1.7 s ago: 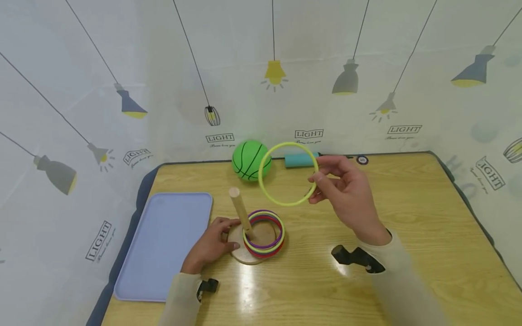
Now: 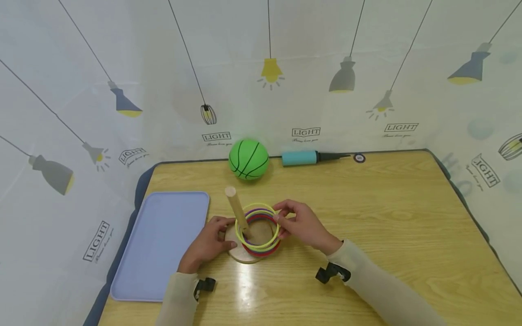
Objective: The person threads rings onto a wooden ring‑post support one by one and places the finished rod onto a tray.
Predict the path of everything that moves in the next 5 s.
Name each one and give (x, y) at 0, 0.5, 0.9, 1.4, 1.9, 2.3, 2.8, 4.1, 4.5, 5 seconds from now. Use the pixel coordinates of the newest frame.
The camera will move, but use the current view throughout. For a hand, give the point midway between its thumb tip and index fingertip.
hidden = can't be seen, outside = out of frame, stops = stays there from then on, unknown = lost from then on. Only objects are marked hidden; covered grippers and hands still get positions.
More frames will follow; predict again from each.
yellow plastic ring: (258, 225) (261, 229) (260, 229) (260, 229) (260, 229) (260, 229) (260, 229) (270, 233) (260, 230) (243, 224)
wooden ring post with stacked colored rings: (248, 232) (248, 232) (248, 232) (248, 232) (248, 232) (248, 232) (249, 231) (259, 234) (249, 230) (230, 224)
light blue plastic tray: (162, 244) (162, 244) (162, 244) (162, 244) (162, 244) (162, 244) (166, 243) (200, 245) (217, 245) (234, 247)
left hand: (238, 227) (239, 228) (237, 228) (217, 225) (176, 216) (148, 216) (147, 224) (173, 230) (188, 229) (204, 228)
right hand: (273, 211) (276, 217) (280, 218) (279, 217) (261, 212) (249, 210) (242, 219) (256, 222) (246, 216) (228, 209)

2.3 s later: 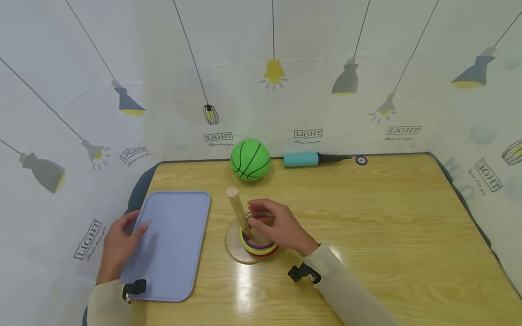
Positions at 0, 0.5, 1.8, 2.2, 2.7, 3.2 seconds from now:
yellow plastic ring: (260, 231) (260, 231) (271, 234) (261, 230) (244, 224) (245, 229)
wooden ring post with stacked colored rings: (250, 233) (250, 233) (260, 236) (250, 230) (231, 225) (233, 231)
light blue plastic tray: (164, 244) (165, 243) (200, 245) (218, 246) (235, 248) (244, 248)
left hand: (148, 215) (146, 224) (172, 230) (188, 229) (204, 229) (212, 228)
right hand: (250, 211) (243, 219) (257, 222) (248, 216) (229, 209) (230, 214)

